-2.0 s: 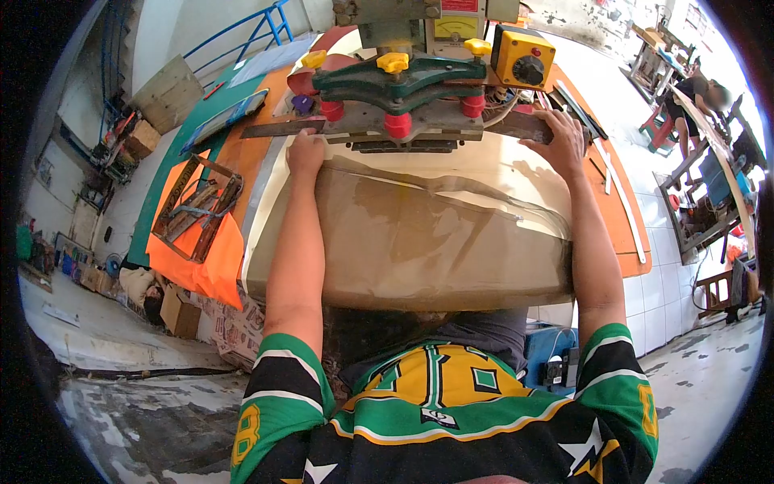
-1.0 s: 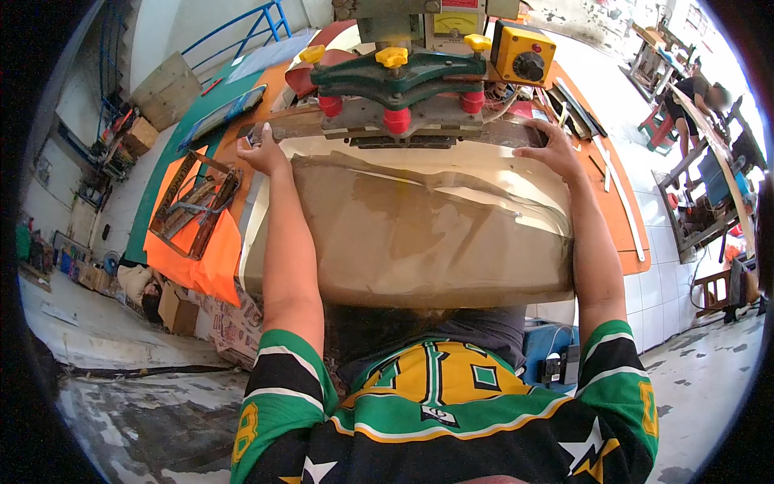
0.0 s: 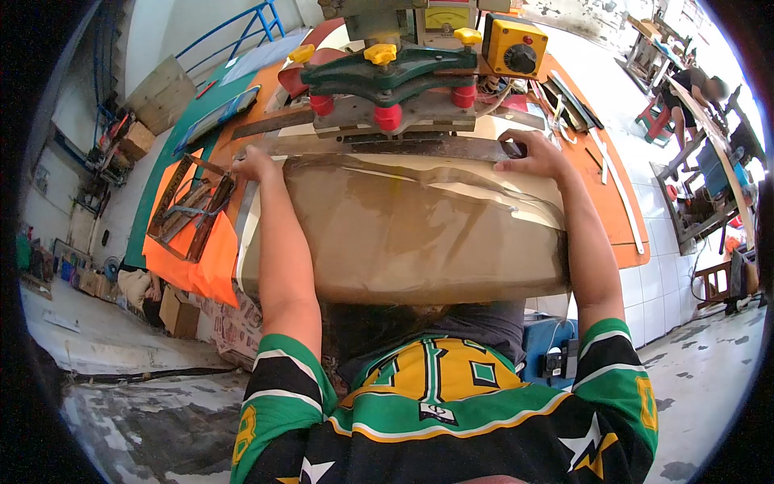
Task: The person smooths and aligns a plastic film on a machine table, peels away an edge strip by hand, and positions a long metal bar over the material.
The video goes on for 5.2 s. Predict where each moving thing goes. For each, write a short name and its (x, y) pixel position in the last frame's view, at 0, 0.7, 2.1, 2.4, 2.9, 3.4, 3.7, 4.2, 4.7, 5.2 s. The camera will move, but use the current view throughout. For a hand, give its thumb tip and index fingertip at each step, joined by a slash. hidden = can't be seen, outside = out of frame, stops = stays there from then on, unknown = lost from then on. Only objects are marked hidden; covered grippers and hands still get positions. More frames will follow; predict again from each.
long brown metal bar: (381, 145) (381, 159) (379, 172) (379, 183) (383, 199) stops
left hand: (247, 145)/(244, 149) (237, 155)/(238, 161) (193, 160)/(199, 128) (196, 167)/(199, 146) (213, 156)/(222, 157) (230, 145)/(233, 137) stops
right hand: (500, 167)/(503, 140) (499, 182)/(499, 167) (494, 193)/(495, 188) (512, 155)/(508, 167) (506, 138)/(516, 146) (506, 139)/(517, 147) (508, 139)/(516, 147) (507, 138)/(517, 150) (507, 139)/(517, 145) (541, 120)/(548, 128)

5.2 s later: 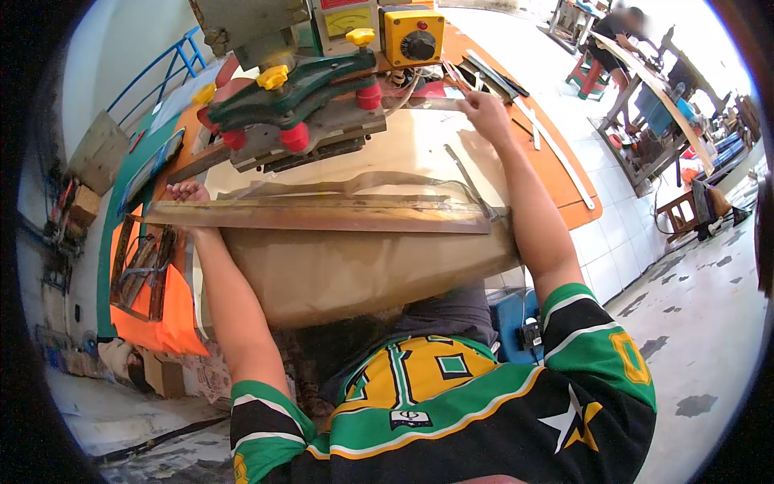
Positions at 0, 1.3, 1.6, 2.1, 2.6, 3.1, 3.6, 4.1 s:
right hand: (459, 102)/(469, 108) (475, 117)/(485, 115) (475, 116)/(490, 115) (480, 134)/(513, 116) (474, 128)/(514, 112) (479, 107)/(501, 107) (454, 111)/(471, 114) (452, 116)/(467, 115)

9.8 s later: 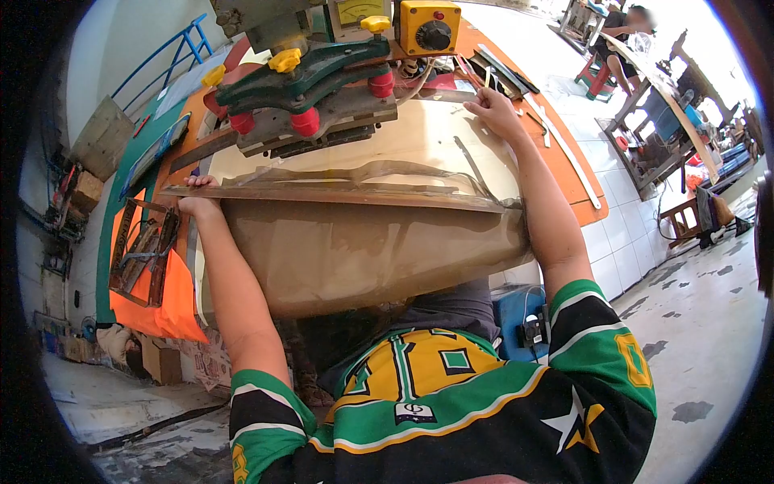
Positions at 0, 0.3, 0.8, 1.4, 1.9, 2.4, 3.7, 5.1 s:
left hand: (175, 187)/(184, 178) (175, 187)/(184, 178) (176, 187)/(184, 180) (178, 187)/(183, 179) (178, 188)/(184, 180) (177, 188)/(184, 180) (158, 194)/(173, 172) (155, 205)/(172, 169)

